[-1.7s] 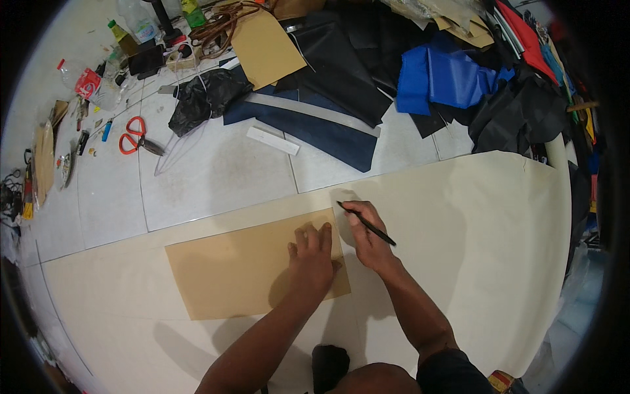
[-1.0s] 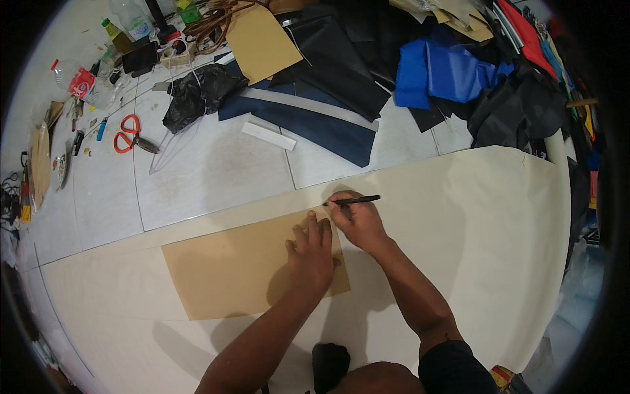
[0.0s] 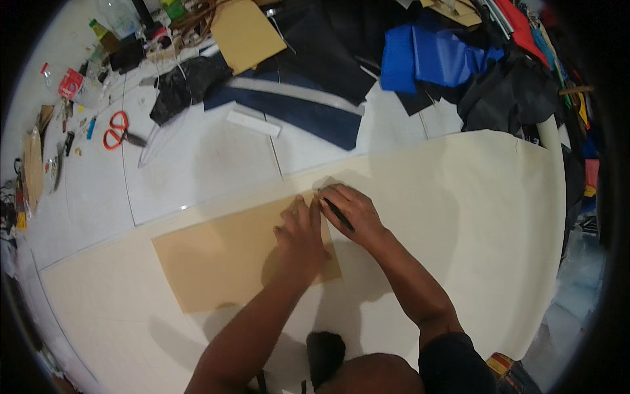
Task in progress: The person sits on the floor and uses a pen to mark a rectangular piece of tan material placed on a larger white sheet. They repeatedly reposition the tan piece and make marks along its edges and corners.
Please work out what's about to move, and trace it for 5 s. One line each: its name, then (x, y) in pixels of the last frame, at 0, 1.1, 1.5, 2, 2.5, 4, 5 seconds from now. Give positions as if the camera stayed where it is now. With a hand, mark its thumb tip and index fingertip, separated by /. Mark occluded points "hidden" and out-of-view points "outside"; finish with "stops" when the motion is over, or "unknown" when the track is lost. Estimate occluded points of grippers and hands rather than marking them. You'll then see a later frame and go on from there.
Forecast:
rectangular tan cardboard template: (244, 255) (244, 255) (244, 255) (155, 290) (130, 303) stops
black pen: (337, 212) (340, 222) (342, 181) (303, 238) (264, 221) (137, 65) (190, 218)
left hand: (323, 252)/(313, 201) (324, 254)/(312, 196) (323, 254)/(314, 198) (207, 279)/(182, 239) (140, 223)/(124, 225) (157, 237)/(137, 238) (153, 232)/(135, 233)
right hand: (326, 205)/(324, 195) (333, 241)/(344, 237) (327, 188)/(331, 179) (291, 234)/(288, 226) (255, 226)/(251, 217) (133, 70)/(132, 60) (187, 223)/(183, 218)

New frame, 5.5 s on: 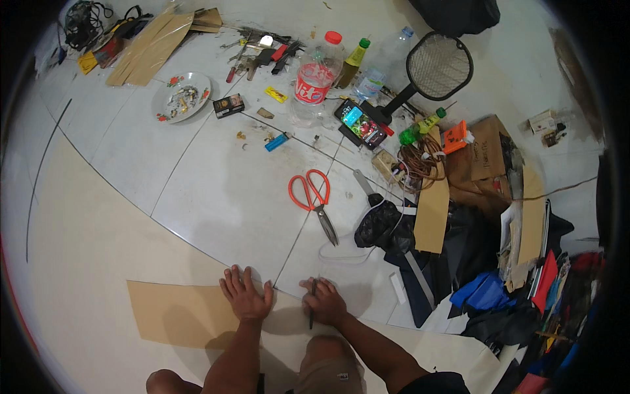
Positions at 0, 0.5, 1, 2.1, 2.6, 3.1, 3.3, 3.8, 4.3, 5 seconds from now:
rectangular tan cardboard template: (188, 316) (188, 316) (188, 316) (188, 316) (188, 316) (188, 316) (188, 316) (242, 336) (290, 354) (289, 341)
black pen: (312, 304) (313, 303) (314, 303) (314, 302) (313, 298) (342, 339) (365, 365) (330, 379) (345, 362) (337, 353)
right hand: (306, 304)/(308, 299) (305, 303)/(308, 299) (306, 303)/(308, 298) (307, 303)/(308, 298) (306, 299)/(309, 294) (336, 342)/(338, 334) (359, 367)/(362, 361) (323, 380)/(326, 373) (338, 360)/(346, 356) (332, 353)/(338, 351)

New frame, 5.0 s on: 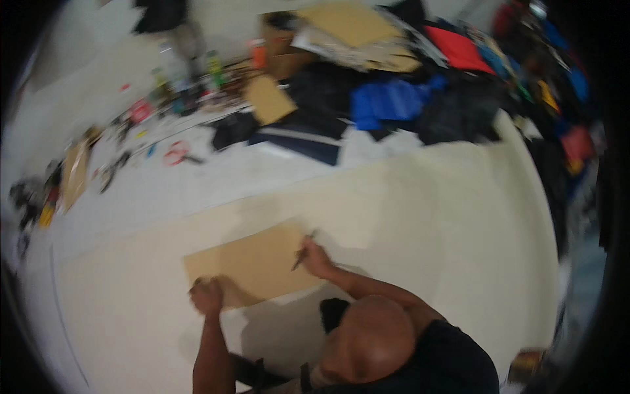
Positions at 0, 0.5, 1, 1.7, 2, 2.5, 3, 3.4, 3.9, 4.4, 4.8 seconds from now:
rectangular tan cardboard template: (252, 267) (333, 238) (341, 237) (341, 237) (341, 237) (341, 237) (354, 249) (360, 242) (397, 269) outside hidden
black pen: (304, 250) (393, 232) (385, 197) (380, 186) (394, 205) (383, 210) (372, 270) (372, 271) (434, 278) (520, 383) hidden
large cream sheet, partly rolled: (290, 320) (290, 320) (290, 320) (321, 303) (325, 305) (267, 344) stops
left hand: (215, 281)/(199, 280) (229, 276)/(212, 264) (223, 270)/(207, 264) (223, 279)/(207, 271) (226, 277)/(210, 269) (237, 272)/(218, 265) (228, 257)/(216, 253) (180, 306)/(172, 301) outside unknown
right hand: (300, 254)/(302, 247) (384, 234)/(391, 227) (383, 199)/(383, 188) (379, 185)/(378, 181) (389, 205)/(390, 201) (381, 204)/(381, 194) (364, 279)/(362, 255) (366, 266)/(368, 258) (430, 277)/(430, 273) (519, 383)/(521, 380) unknown

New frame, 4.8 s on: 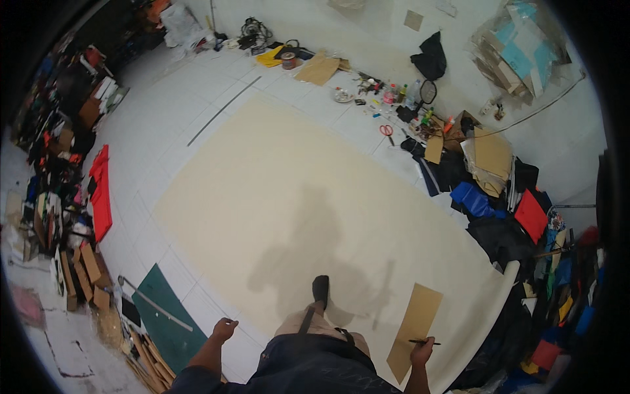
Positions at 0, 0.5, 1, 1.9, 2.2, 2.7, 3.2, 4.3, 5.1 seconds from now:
rectangular tan cardboard template: (414, 332) (391, 378) outside outside outside outside stops
black pen: (424, 342) (397, 389) outside outside outside outside stops
left hand: (240, 322)/(234, 323) (239, 354)/(234, 351) (208, 342)/(207, 338) (206, 369)/(204, 363) (214, 387)/(211, 381) (202, 380)/(200, 376) (205, 386)/(202, 381) (210, 387)/(206, 381) (213, 391)/(210, 384)
right hand: (422, 339)/(426, 340) (392, 387)/(397, 387) outside outside outside outside stops

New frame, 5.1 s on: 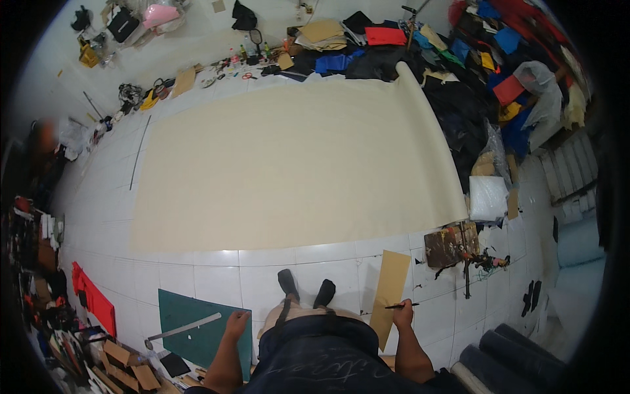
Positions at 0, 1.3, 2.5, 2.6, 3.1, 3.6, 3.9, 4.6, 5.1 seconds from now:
rectangular tan cardboard template: (389, 297) (390, 286) (386, 291) stops
black pen: (402, 305) (405, 294) (400, 297) (400, 297) (401, 297) (401, 294) stops
right hand: (396, 306)/(402, 304) (400, 295)/(405, 293) (395, 298)/(400, 296) (395, 298)/(400, 296) (396, 298)/(402, 297) (394, 294)/(400, 292) stops

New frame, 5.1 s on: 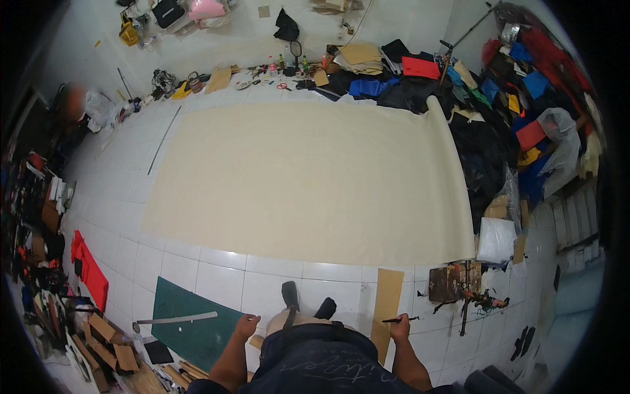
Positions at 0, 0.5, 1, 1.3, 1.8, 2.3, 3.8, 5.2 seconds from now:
rectangular tan cardboard template: (386, 313) (383, 314) (385, 313) (386, 313) (380, 289) (292, 261) (191, 256) (184, 222)
black pen: (400, 319) (396, 321) (396, 319) (398, 319) (389, 298) (315, 286) (343, 293) (331, 304)
left hand: (260, 318)/(254, 319) (258, 315)/(252, 316) (259, 313)/(253, 315) (260, 313)/(255, 315) (266, 304)/(260, 303) (300, 276)/(294, 269) (185, 267)/(183, 261) (180, 235)/(179, 231)
right hand: (393, 321)/(398, 319) (390, 322)/(395, 320) (391, 321)/(396, 318) (393, 320)/(398, 317) (383, 300)/(388, 297) (310, 290)/(311, 283) (331, 292)/(337, 290) (319, 301)/(326, 304)

